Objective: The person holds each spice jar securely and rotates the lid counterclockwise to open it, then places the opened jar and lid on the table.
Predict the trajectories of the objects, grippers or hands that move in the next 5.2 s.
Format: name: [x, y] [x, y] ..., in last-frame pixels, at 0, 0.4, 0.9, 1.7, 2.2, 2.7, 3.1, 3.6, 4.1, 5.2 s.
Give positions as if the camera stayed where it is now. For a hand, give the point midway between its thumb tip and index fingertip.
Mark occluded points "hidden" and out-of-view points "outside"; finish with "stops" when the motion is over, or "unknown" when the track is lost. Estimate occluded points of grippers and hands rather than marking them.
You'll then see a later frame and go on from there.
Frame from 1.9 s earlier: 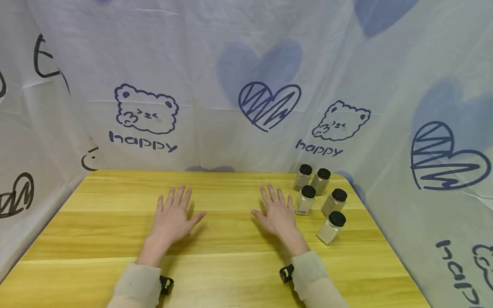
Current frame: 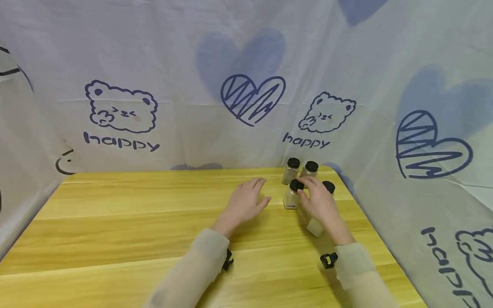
square glass spice jar: [292, 198] [291, 197] [284, 198] [231, 203] [200, 208] stops
black jar lid with white liner: [297, 185] [295, 185] [287, 186] [231, 188] [200, 194] stops
left hand: [265, 186] [280, 188] [280, 190] [227, 193] [197, 200] stops
right hand: [294, 183] [292, 184] [283, 185] [229, 187] [198, 192] stops

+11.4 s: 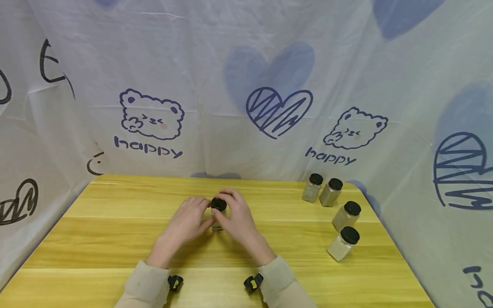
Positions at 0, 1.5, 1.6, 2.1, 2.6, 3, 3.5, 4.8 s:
square glass spice jar: [217, 219] [216, 219] [216, 219] [217, 218] [219, 217] [218, 215] [201, 213] [163, 204]
black jar lid with white liner: [219, 204] [217, 205] [217, 205] [218, 203] [227, 202] [233, 216] [211, 239] [149, 252]
left hand: [213, 209] [213, 209] [214, 209] [214, 209] [214, 208] [213, 208] [198, 204] [161, 198]
right hand: [214, 201] [213, 201] [214, 201] [214, 199] [223, 199] [229, 212] [212, 234] [154, 245]

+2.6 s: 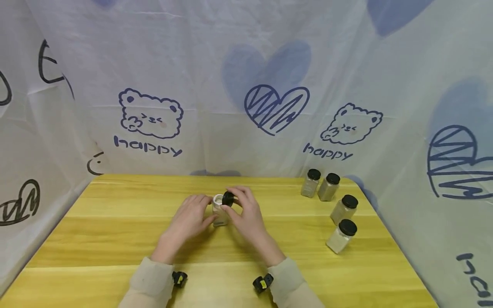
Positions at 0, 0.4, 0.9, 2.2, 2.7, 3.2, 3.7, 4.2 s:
square glass spice jar: [220, 213] [219, 212] [202, 210] [164, 202] stops
black jar lid with white liner: [228, 198] [234, 211] [213, 234] [152, 249] stops
left hand: [214, 205] [214, 205] [199, 202] [162, 197] [162, 196] [164, 187] [200, 189] [250, 199]
right hand: [224, 195] [229, 208] [213, 230] [156, 243] [160, 241] [188, 224] [240, 207] [302, 204]

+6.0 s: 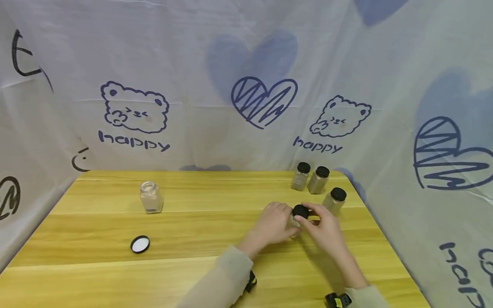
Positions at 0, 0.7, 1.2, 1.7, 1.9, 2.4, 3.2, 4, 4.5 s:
square glass spice jar: [296, 223] [234, 209] [212, 202] [210, 201] stops
black jar lid: [300, 212] [235, 196] [211, 188] stops
left hand: [292, 217] [230, 205] [209, 196] [206, 196] stops
right hand: [294, 207] [232, 192] [210, 184] [207, 183] stops

